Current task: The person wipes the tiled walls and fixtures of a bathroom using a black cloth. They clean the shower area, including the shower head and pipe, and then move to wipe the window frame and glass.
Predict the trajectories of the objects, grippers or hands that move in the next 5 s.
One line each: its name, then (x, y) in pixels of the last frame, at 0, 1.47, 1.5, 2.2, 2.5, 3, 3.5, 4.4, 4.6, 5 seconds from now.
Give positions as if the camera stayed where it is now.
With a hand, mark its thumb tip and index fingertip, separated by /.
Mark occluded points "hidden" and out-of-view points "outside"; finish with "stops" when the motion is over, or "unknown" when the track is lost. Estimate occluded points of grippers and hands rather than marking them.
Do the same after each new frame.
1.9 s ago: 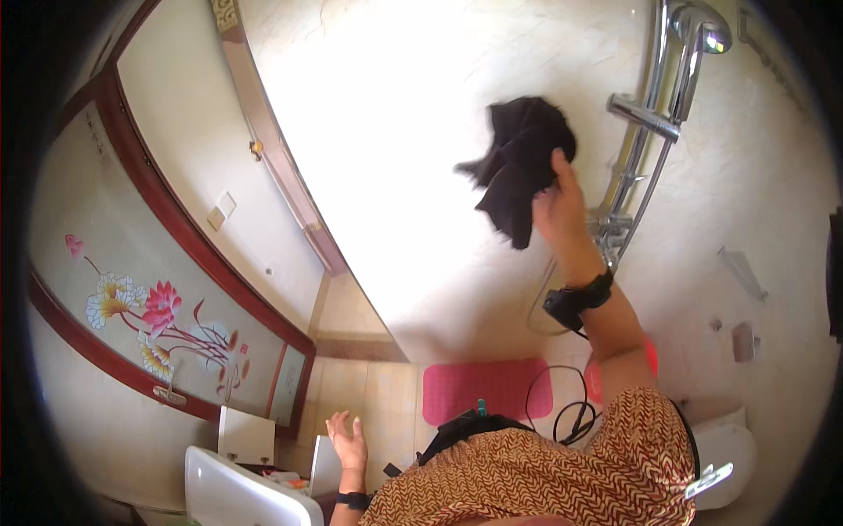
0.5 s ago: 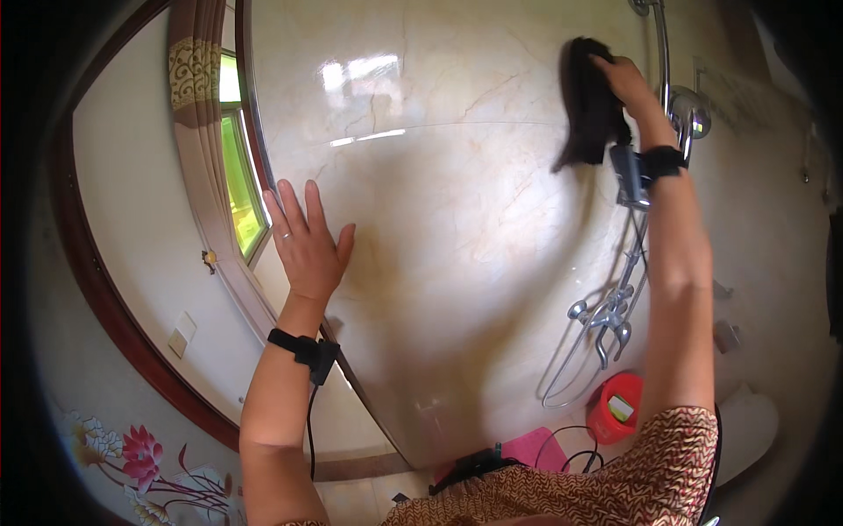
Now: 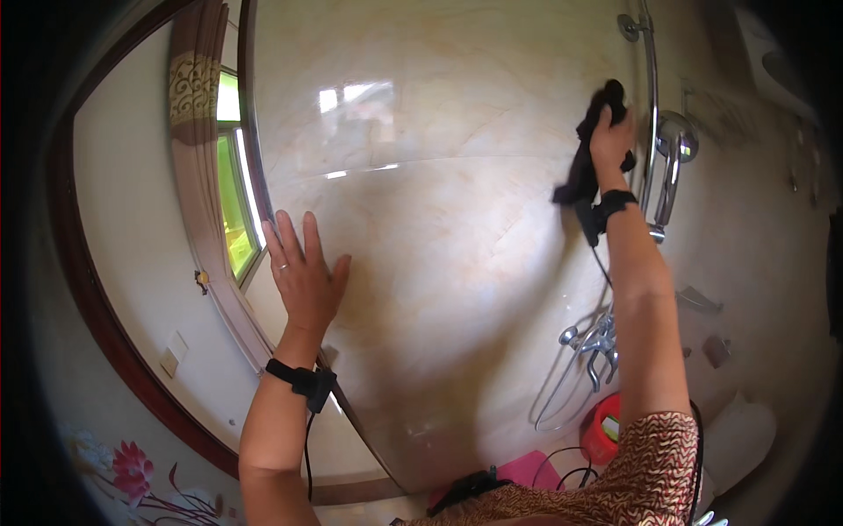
black cloth: (593, 142) (613, 128) (607, 127) (307, 245) (413, 157) (578, 204) (380, 272) (546, 248) (571, 260) (589, 271)
left hand: (338, 258)/(308, 214) (327, 262)/(302, 219) (329, 262)/(305, 219) (320, 285)/(260, 252) (317, 279)/(296, 236) (330, 282)/(311, 242) (346, 289)/(313, 235) (351, 271)/(330, 236) (350, 275)/(325, 240) (356, 280)/(337, 242)
right hand: (604, 105)/(631, 104) (612, 100)/(640, 102) (609, 104)/(639, 108) (300, 284)/(267, 255) (410, 176)/(411, 111) (570, 195)/(609, 172) (386, 294)/(370, 249) (542, 259)/(568, 222) (567, 250)/(601, 233) (598, 252)/(611, 256)

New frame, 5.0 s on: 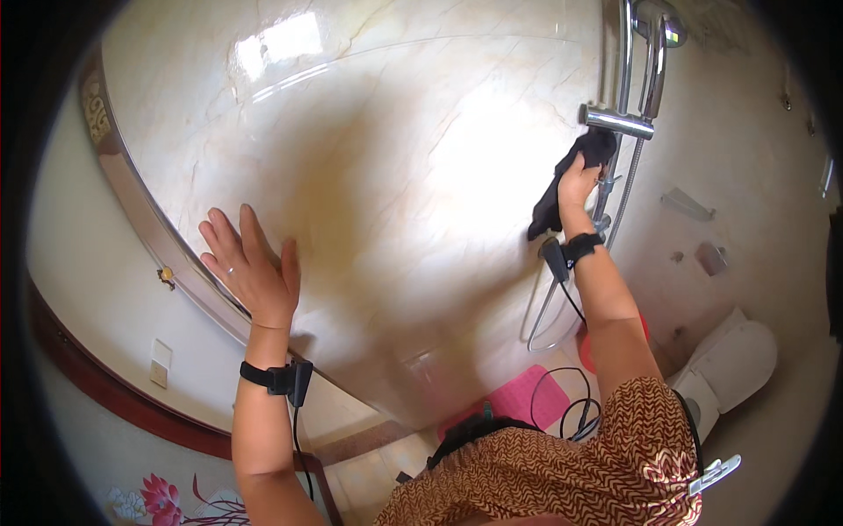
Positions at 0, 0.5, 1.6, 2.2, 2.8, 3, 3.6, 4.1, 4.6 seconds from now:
black cloth: (569, 174) (491, 183) (554, 213) (445, 258) (432, 325) (499, 263) (479, 319) (578, 251) (574, 267)
left hand: (283, 240)/(245, 206) (315, 237)/(272, 198) (285, 246)/(249, 211) (312, 233)/(275, 198) (307, 239)/(272, 208) (306, 243)/(268, 206) (305, 238)/(272, 204) (295, 240)/(261, 209) (281, 246)/(247, 214)
right hand: (578, 152)/(593, 156) (472, 200)/(516, 163) (566, 191)/(585, 200) (435, 282)/(461, 250) (447, 320)/(428, 306) (515, 276)/(512, 245) (479, 312)/(482, 299) (581, 260)/(594, 232) (577, 263)/(573, 251)

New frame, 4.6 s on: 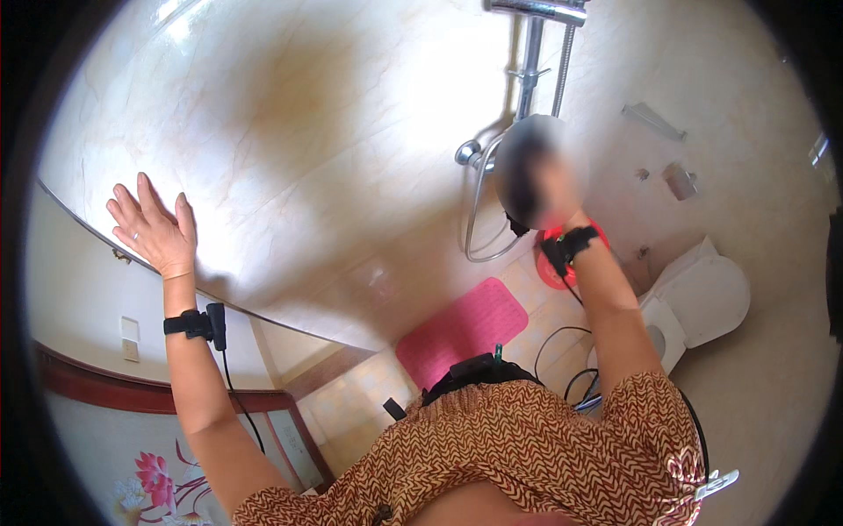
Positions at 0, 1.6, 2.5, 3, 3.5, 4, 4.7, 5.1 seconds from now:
black cloth: (522, 176) (519, 182) (553, 4) outside (606, 184) (534, 243) (620, 184) (556, 210)
chrome handheld shower head: outside outside outside hidden (587, 31) (503, 133) (542, 200) (555, 243)
left hand: (184, 191)/(143, 171) (188, 179)/(152, 155) (183, 192)/(147, 169) (177, 198)/(141, 177) (188, 189)/(155, 166) (501, 187)/(537, 176) (553, 258)/(546, 262) (545, 288)/(527, 276)
right hand: (524, 172)/(521, 158) (523, 180)/(539, 148) outside outside (613, 142)/(597, 121) (533, 224)/(522, 200) (619, 172)/(669, 109) (557, 182)/(557, 145)

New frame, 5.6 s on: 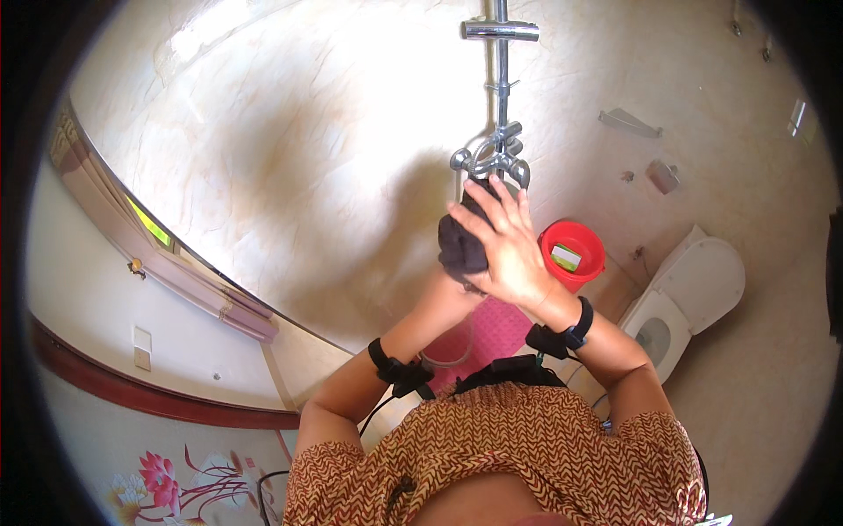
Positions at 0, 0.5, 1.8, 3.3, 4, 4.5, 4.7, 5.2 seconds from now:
black cloth: (464, 237) (493, 208) (459, 188) (480, 159) (496, 72) (487, 83) (493, 84) outside
chrome handheld shower head: (472, 250) (453, 216) (449, 255) (411, 263) (429, 250) (441, 249) (434, 243) (364, 274)
left hand: (493, 280)/(489, 250) (465, 266)/(461, 257) (431, 237)/(451, 263) (422, 293)/(426, 308) (442, 280)/(442, 295) (448, 283)/(447, 291) (442, 278)/(440, 287) (379, 302)/(384, 319)
right hand: (473, 262)/(457, 207) (487, 211)/(495, 168) (444, 219)/(463, 140) (489, 148)/(498, 120) (501, 59)/(519, 41) (480, 85)/(486, 68) (490, 94)/(494, 73) outside

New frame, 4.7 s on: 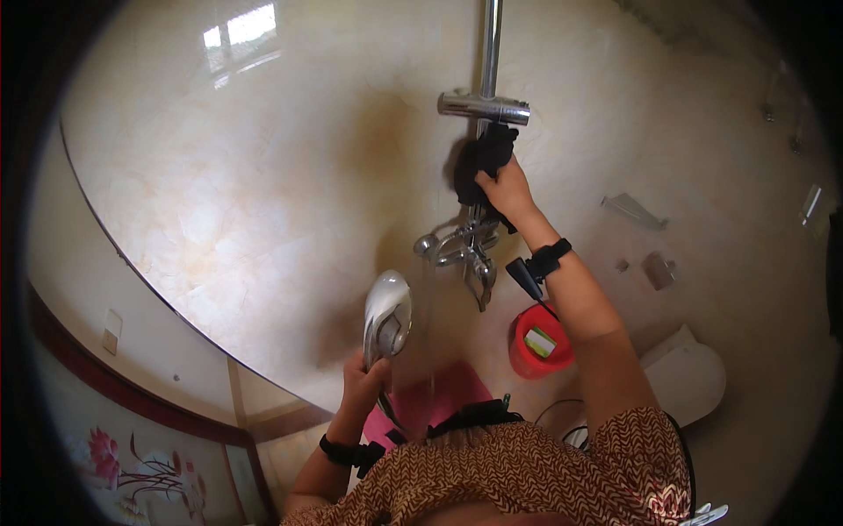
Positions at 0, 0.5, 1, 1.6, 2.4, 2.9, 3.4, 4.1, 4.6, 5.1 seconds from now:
black cloth: (482, 163) (555, 72) (475, 34) (488, 104) (448, 147) (473, 212) (524, 219) (463, 248) (463, 263) (463, 279)
chrome handheld shower head: (386, 323) (313, 339) (349, 357) (364, 351) (359, 348) (342, 355) (344, 357) (360, 352) (360, 356) (354, 356)
left hand: (387, 360)/(384, 368) (322, 370)/(325, 385) (357, 388)/(355, 394) (371, 386)/(369, 394) (362, 385)/(358, 391) (351, 384)/(353, 399) (355, 391)/(354, 393) stops
right hand: (476, 174)/(486, 150) (577, 58)/(578, 39) (484, 14)/outside (500, 90)/(494, 75) (474, 135)/(452, 109) (490, 227)/(475, 198) (526, 221)/(532, 200) (472, 259)/(472, 241) (443, 276)/(431, 252) (466, 294)/(447, 279)

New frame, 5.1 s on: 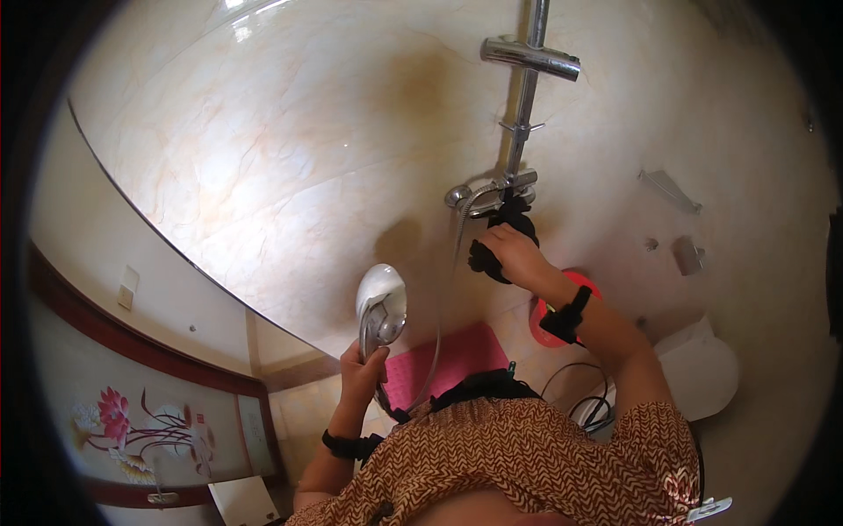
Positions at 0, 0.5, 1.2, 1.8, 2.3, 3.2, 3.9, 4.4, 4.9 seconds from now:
black cloth: (501, 239) (487, 204) (532, 202) (506, 197) (505, 276) (575, 246) (601, 86) (604, 68) (578, 54)
chrome handheld shower head: (379, 313) (388, 315) (389, 308) (416, 187) (441, 104) (653, 122) outside outside outside
left hand: (384, 348)/(382, 351) (391, 350)/(388, 349) (392, 344)/(390, 347) (412, 237)/(415, 250) (445, 162)/(450, 171) (612, 171)/(609, 147) (532, 107)/(535, 112) (533, 95)/(525, 107) (528, 104)/(528, 113)
right hand: (502, 256)/(484, 238) (505, 217)/(489, 191) (546, 205)/(541, 174) (526, 220)/(512, 168) (505, 273)/(493, 243) (575, 188)/(579, 160) (591, 17)/(572, 2) outside outside

